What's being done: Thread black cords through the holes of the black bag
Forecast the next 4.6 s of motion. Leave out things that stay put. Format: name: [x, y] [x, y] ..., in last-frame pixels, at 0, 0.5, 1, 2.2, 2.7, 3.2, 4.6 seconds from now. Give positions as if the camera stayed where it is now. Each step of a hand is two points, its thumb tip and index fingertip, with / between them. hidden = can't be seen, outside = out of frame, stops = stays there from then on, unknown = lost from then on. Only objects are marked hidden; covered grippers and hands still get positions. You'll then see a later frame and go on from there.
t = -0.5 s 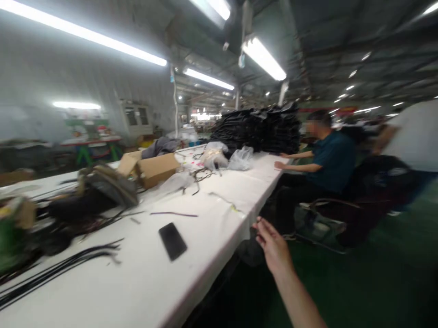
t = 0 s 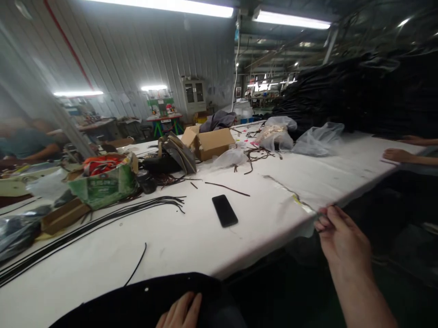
black bag: hidden [109, 324] outside outside outside outside outside
black drawstring cord: [295, 220] [259, 208] [190, 270] [200, 274] [191, 275] [178, 276] [194, 269]

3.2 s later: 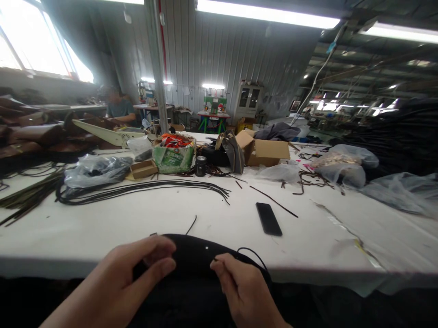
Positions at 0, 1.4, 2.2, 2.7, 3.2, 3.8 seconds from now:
black bag: [188, 287] [176, 288] [184, 276] [193, 268] stops
black drawstring cord: [250, 251] [249, 254] [251, 250] [214, 219] [206, 215] [204, 233]
left hand: [172, 255]/[176, 244] [200, 249]/[209, 243] [206, 245]/[213, 243] [225, 184]/[225, 180] [183, 241]/[173, 239] [194, 221]/[197, 225]
right hand: [212, 270]/[211, 281] [211, 260]/[211, 270] [210, 264]/[207, 263] [212, 199]/[206, 204] [206, 224]/[201, 231] [196, 214]/[192, 227]

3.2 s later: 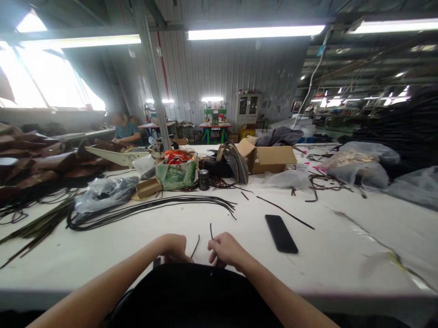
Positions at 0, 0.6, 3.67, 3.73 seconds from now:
black bag: [192, 299] [192, 299] [145, 230] [166, 243]
black drawstring cord: [211, 234] [209, 256] hidden [112, 156]
left hand: [189, 266]/[178, 264] [198, 243]/[202, 246] unknown
right hand: [211, 244]/[207, 252] [198, 236]/[196, 249] [198, 188]/[192, 179] [217, 211]/[213, 207]

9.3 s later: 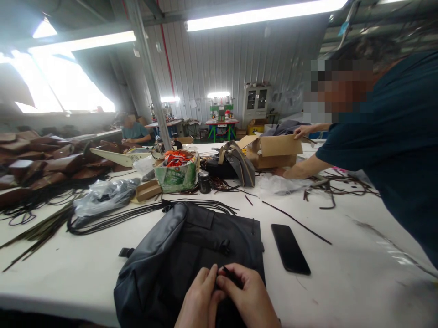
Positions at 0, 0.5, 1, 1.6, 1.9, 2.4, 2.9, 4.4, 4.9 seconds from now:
black drawstring cord: [226, 272] [219, 249] [200, 245] [209, 266] [213, 270] [212, 269] [212, 269] [209, 272] [215, 259]
small black cord lock: [220, 274] [197, 258] [189, 259] [203, 268] [205, 268] [207, 268] [207, 270] [205, 275] [202, 268]
left hand: [214, 291]/[219, 267] [203, 266]/[202, 250] [192, 268]/[193, 251] [201, 277]/[207, 262] [202, 275]/[209, 259] [205, 277]/[212, 261] [205, 278]/[213, 264] [204, 281]/[209, 264] [199, 277]/[202, 259]
right hand: [216, 276]/[215, 278] [222, 250]/[215, 259] [202, 253]/[196, 246] [219, 269]/[211, 264] [223, 268]/[217, 270] [224, 270]/[216, 273] [222, 271]/[214, 272] [218, 272]/[212, 272] [210, 282]/[204, 273]

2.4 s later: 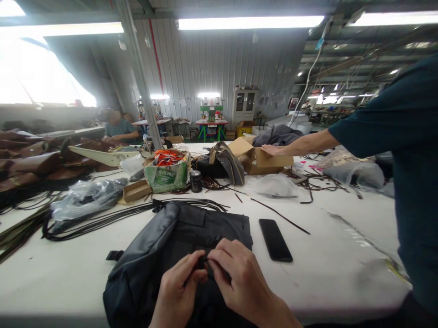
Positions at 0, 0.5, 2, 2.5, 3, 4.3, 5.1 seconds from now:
black drawstring cord: [207, 261] [207, 262] [204, 264] [208, 254] [206, 270] [209, 277] [206, 278]
small black cord lock: [203, 261] [202, 263] [200, 268] [197, 263] [191, 265] [202, 276] [201, 277]
left hand: [200, 270]/[207, 254] [200, 271]/[208, 256] [200, 274]/[204, 258] [194, 271]/[197, 254] [191, 276]/[192, 259] [201, 283]/[205, 268] [201, 286]/[204, 270]
right hand: [218, 261]/[211, 264] [217, 262]/[209, 264] [213, 264]/[207, 264] [203, 277]/[198, 269] [212, 295]/[211, 290] [219, 281]/[212, 281] [218, 283]/[207, 282]

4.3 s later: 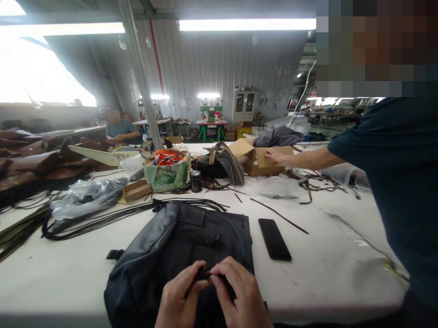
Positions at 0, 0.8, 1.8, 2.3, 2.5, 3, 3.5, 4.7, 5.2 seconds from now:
black drawstring cord: [209, 274] [207, 276] [208, 282] hidden hidden hidden [206, 289] hidden [206, 271]
small black cord lock: [203, 273] [202, 275] [204, 283] [209, 285] [207, 283] [205, 283] [203, 288] [214, 289] [240, 277]
left hand: [202, 281]/[206, 265] [202, 283]/[205, 267] [202, 288]/[206, 273] [200, 294]/[208, 275] [199, 293]/[206, 274] [195, 295]/[205, 274] [202, 312]/[198, 265] unknown
right hand: [220, 278]/[213, 278] [218, 280]/[208, 279] [217, 282]/[212, 289] [218, 284]/[214, 290] [216, 282]/[212, 288] [211, 283]/[209, 295] [209, 287]/[206, 297] [211, 297]/[207, 277] [242, 283]/[235, 270]

